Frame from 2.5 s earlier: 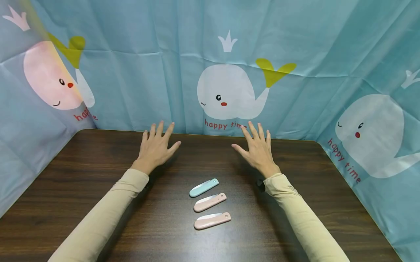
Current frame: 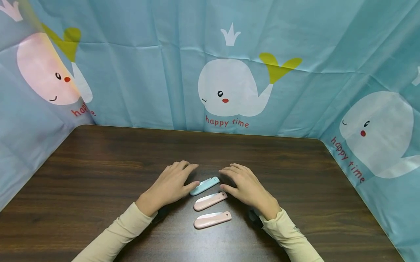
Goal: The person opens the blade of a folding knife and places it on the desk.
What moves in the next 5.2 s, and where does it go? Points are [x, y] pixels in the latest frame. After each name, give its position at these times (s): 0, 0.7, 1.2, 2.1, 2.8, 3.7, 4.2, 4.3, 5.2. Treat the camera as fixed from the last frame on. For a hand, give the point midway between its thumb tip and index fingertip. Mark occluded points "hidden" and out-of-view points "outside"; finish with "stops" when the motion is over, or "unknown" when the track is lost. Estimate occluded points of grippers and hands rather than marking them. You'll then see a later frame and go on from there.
light blue folding knife: [205, 186] [205, 185] [207, 188] [209, 174] [211, 170] [212, 178] [215, 181] stops
left hand: [194, 176] [193, 191] [193, 193] [196, 174] [197, 167] [203, 178] stops

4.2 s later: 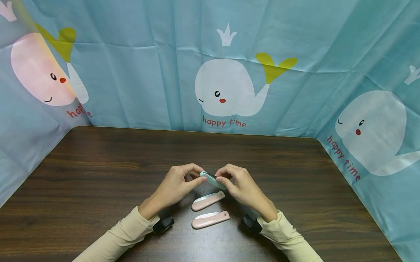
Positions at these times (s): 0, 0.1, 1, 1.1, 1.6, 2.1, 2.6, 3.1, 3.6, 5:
right hand: [212, 180] [212, 180] [210, 179] [210, 180] [213, 177] [210, 178] [210, 180] [214, 175] stops

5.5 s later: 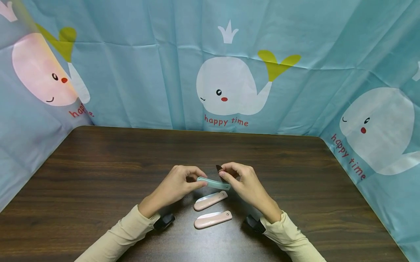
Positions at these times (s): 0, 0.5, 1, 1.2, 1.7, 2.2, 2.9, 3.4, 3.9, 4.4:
light blue folding knife: [215, 184] [214, 186] [214, 183] [213, 181] [210, 174] [208, 171] [207, 170] [209, 172] [208, 173] [205, 170]
left hand: [203, 183] [203, 188] [203, 184] [202, 181] [198, 174] [194, 169] [194, 168] [197, 172] [198, 175] [195, 170]
right hand: [216, 173] [213, 177] [216, 174] [220, 171] [227, 166] [229, 165] stops

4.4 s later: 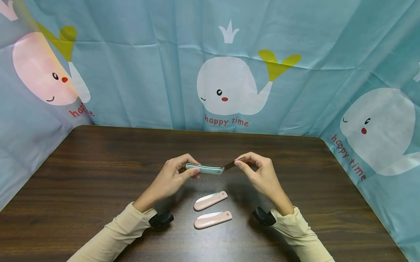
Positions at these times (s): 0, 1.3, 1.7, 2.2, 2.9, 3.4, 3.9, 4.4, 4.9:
light blue folding knife: [205, 170] [205, 162] [205, 162] [205, 162] [202, 160] [199, 154] [192, 151] stops
left hand: [196, 170] [194, 164] [193, 164] [192, 164] [186, 163] [183, 159] [175, 156] stops
right hand: [231, 164] [237, 161] [238, 160] [239, 160] [233, 152] [227, 140] [218, 139] [214, 140] [215, 142]

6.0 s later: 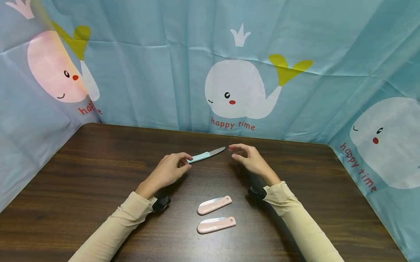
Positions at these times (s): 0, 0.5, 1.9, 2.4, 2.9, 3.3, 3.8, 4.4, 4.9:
pink folding knife: [215, 205] [215, 205] [215, 205] [216, 205] [216, 207] [217, 201] [221, 187] [225, 179] [225, 180]
left hand: [186, 164] [197, 173] [204, 207] [203, 210] [202, 211] [204, 204] [209, 188] [212, 179] [214, 180]
right hand: [227, 152] [228, 162] [223, 197] [223, 202] [223, 205] [224, 203] [227, 192] [229, 186] [228, 186]

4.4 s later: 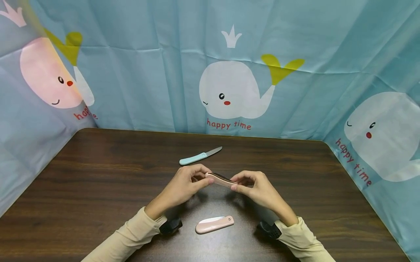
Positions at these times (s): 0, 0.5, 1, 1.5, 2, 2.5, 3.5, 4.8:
pink folding knife: [222, 180] [222, 181] [223, 186] [223, 189] [224, 189] [224, 188] [224, 192] [221, 186]
left hand: [209, 181] [211, 182] [214, 187] [215, 189] [215, 189] [213, 189] [215, 193] [209, 185]
right hand: [227, 187] [225, 187] [223, 187] [220, 188] [223, 186] [225, 184] [222, 187] [231, 178]

